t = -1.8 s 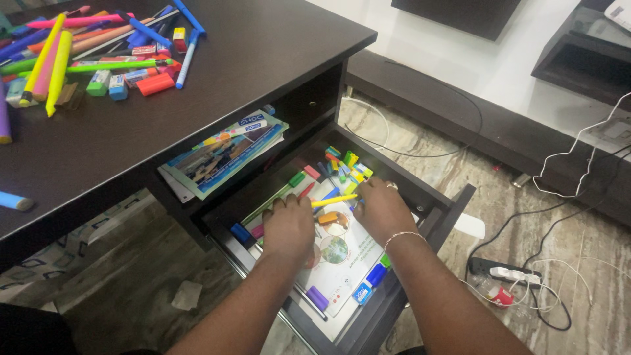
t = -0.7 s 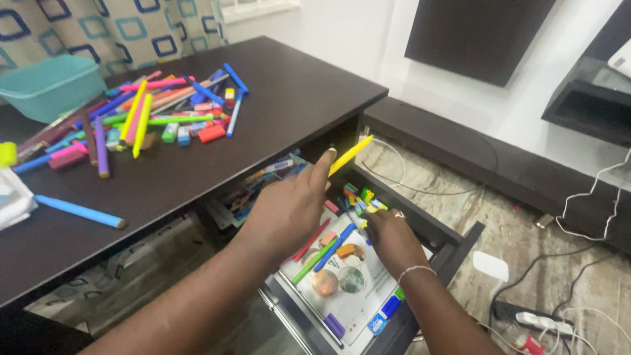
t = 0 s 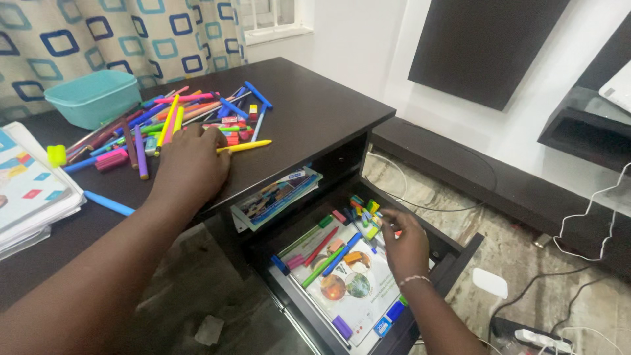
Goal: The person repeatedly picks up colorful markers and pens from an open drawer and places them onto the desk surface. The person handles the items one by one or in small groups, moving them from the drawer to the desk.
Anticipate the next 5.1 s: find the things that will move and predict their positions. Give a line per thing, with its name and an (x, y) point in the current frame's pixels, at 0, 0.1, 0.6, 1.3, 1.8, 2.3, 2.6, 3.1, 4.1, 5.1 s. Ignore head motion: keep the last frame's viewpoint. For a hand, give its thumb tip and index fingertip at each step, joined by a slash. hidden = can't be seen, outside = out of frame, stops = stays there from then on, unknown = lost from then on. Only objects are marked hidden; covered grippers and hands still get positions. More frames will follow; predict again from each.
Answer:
yellow marker: (245, 146) (246, 146) (246, 146) (240, 143) (246, 139) (236, 145) (230, 149) stops
light blue cap: hidden hidden (264, 161) (252, 144) (259, 141) stops
left hand: (227, 153)/(220, 144) (227, 153)/(220, 145) (224, 153)/(214, 142) (225, 155)/(216, 143) (235, 155)/(228, 139) (245, 162)/(253, 140) (278, 194)/(290, 159) (326, 267)/(304, 242) (332, 295)/(310, 256) (333, 292)/(311, 258)
right hand: (382, 226)/(382, 216) (380, 212)/(382, 204) (267, 166)/(266, 155) (261, 144)/(263, 137) (254, 155)/(277, 143) (270, 193)/(281, 158) (316, 232)/(319, 199) (384, 270)/(405, 235) (364, 310)/(396, 261) (363, 302)/(375, 295)

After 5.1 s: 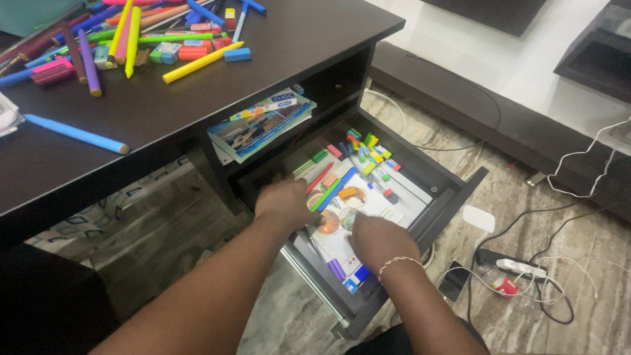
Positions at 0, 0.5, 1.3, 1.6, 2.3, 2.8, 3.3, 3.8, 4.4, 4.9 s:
green marker: (324, 195) (322, 190) (338, 176) (335, 140) (205, 76) (205, 75) (198, 74) (188, 70) (195, 64) (195, 64)
purple cap: hidden (375, 186) (385, 186) (381, 186) (367, 172) (234, 78) (204, 82) (228, 70) stops
left hand: (321, 226)/(299, 194) (298, 202)/(291, 197) (295, 195)/(303, 175) (284, 150)/(294, 136) (163, 89)/(156, 82) (167, 94)/(160, 84) (166, 93)/(160, 78) (165, 95)/(132, 56) (181, 97)/(153, 70) (181, 99)/(153, 81)
right hand: (351, 236)/(364, 230) (380, 187)/(387, 186) (393, 187)/(397, 189) (391, 186)/(395, 189) (376, 172)/(377, 174) (232, 86)/(250, 86) (206, 92)/(211, 84) (225, 96)/(241, 78) (233, 97)/(232, 72) (235, 104)/(246, 85)

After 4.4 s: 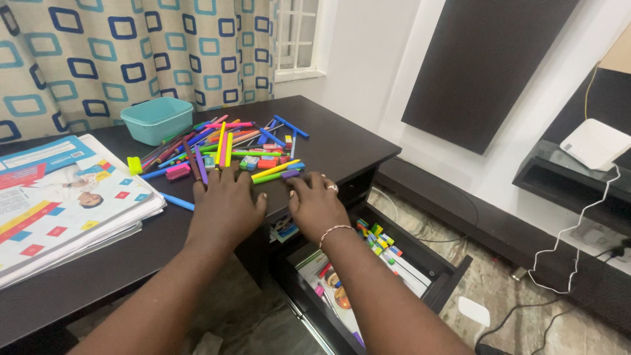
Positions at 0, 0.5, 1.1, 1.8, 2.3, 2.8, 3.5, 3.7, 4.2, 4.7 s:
light purple cap: (359, 338) (359, 338) (359, 338) (359, 338) (359, 338) (360, 342) (362, 346) (365, 333) (360, 311) (363, 281)
dark blue cap: (379, 342) (379, 342) (379, 342) (379, 342) (377, 347) (375, 353) (380, 342) (379, 343) (375, 344) (363, 336)
left hand: (262, 197)/(244, 179) (263, 199)/(244, 186) (268, 199)/(256, 189) (277, 230)/(288, 213) (358, 324)/(352, 299) (368, 332)/(357, 328) (365, 339)/(351, 334) (367, 322)/(353, 322) (357, 295)/(346, 303) (358, 268)/(350, 267)
right hand: (292, 197)/(290, 180) (293, 202)/(300, 188) (316, 237)/(307, 196) (385, 327)/(380, 311) (389, 331)/(383, 311) (384, 341)/(378, 335) (381, 325)/(380, 330) (380, 324)/(379, 328) (376, 326)/(378, 331) (374, 339)/(379, 338)

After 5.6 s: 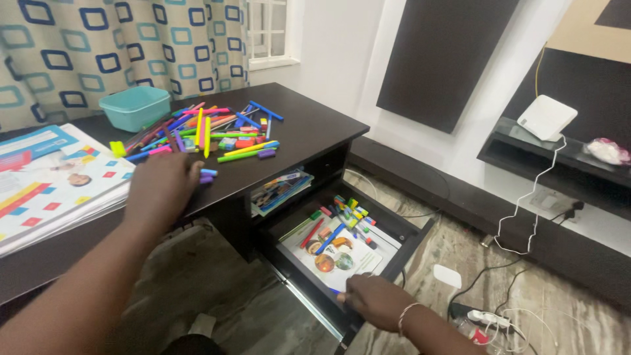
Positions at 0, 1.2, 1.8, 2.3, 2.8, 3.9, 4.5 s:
light purple cap: (205, 179) hidden hidden hidden (178, 165) stops
green cap: hidden (249, 173) (231, 160) stops
light blue marker: (200, 172) (204, 161) (177, 161) stops
left hand: (201, 167)/(187, 173) (216, 174)/(207, 173) (213, 173)/(202, 178) (212, 173)/(204, 178) (215, 186)/(213, 175) (327, 262)/(309, 225) (311, 250)/(302, 238)
right hand: (341, 295)/(356, 297) (251, 180)/(248, 170) (244, 164)/(241, 154) (235, 176)/(232, 167) (238, 208)/(236, 173) (342, 298)/(329, 265) (335, 304)/(322, 288)

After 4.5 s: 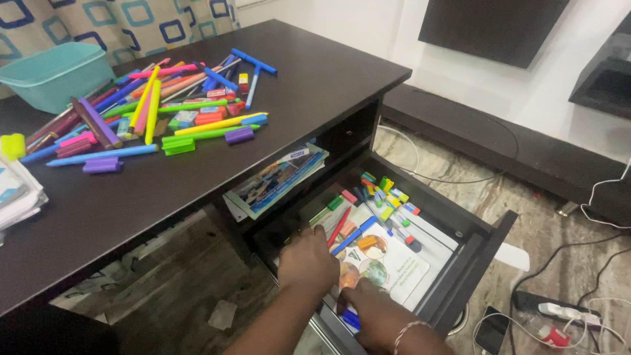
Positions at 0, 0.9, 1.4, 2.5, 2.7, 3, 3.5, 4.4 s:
dark blue cap: (351, 319) (392, 261) (385, 261) stops
silver striped pencil: hidden (369, 251) (388, 235) (378, 224) (377, 227) (375, 231) (372, 235) (401, 200)
blue and white eraser: hidden (370, 343) hidden (306, 253) (272, 232) (222, 201) (146, 154) hidden
left hand: (325, 258)/(313, 240) (334, 251)/(327, 249) (384, 326)/(356, 323) (317, 250)/(318, 239) (281, 205)/(280, 196) (170, 156)/(166, 147) (148, 159)/(134, 159) (161, 156)/(148, 136)
right hand: (359, 332)/(342, 307) (386, 253)/(392, 237) (422, 237)/(424, 229) (434, 237)/(438, 224) (432, 238)/(435, 224) (430, 240)/(433, 224) (428, 235)/(430, 225) (448, 229)/(450, 216)

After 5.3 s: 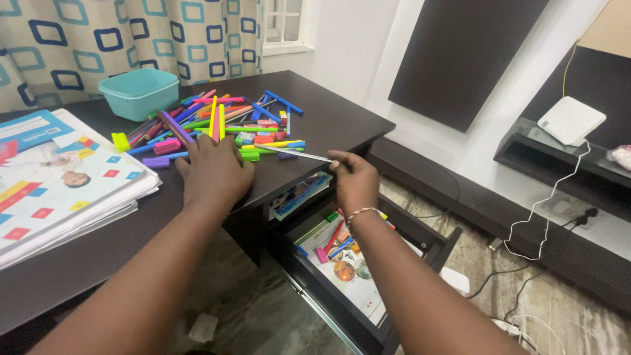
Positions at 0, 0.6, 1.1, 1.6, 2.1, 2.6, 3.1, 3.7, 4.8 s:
yellow marker: (276, 144) (276, 144) (273, 136) (270, 129) (251, 126) (248, 123) (251, 121) (251, 121) hidden
green marker: (268, 151) (268, 151) (265, 139) (259, 131) (257, 120) (248, 119) (253, 121) stops
purple cap: (287, 155) (287, 155) (276, 149) (271, 138) (265, 127) (262, 126) (258, 125) (258, 125) hidden
green cap: (249, 156) (251, 147) (247, 144) (238, 136) (228, 130) (224, 126) (223, 128) (221, 131) hidden
silver striped pencil: (294, 153) (279, 140) (263, 132) (251, 128) (240, 126) (233, 121) hidden hidden hidden
light blue marker: (173, 157) (179, 157) (174, 157) (166, 162) (155, 158) (156, 152) (166, 146) (166, 146) hidden
left hand: (248, 166)/(229, 145) (260, 146)/(244, 120) (257, 144)/(235, 112) (249, 137)/(213, 107) (240, 133)/(198, 101) (250, 135)/(206, 98) (266, 129)/(240, 93) (279, 163)/(278, 130) (361, 266)/(353, 229)
right hand: (335, 163)/(331, 155) (308, 149)/(303, 136) (270, 157)/(279, 118) (253, 146)/(263, 105) (249, 134)/(255, 97) (246, 120)/(257, 82) (264, 114)/(285, 85) (290, 165)/(293, 142) (360, 260)/(370, 224)

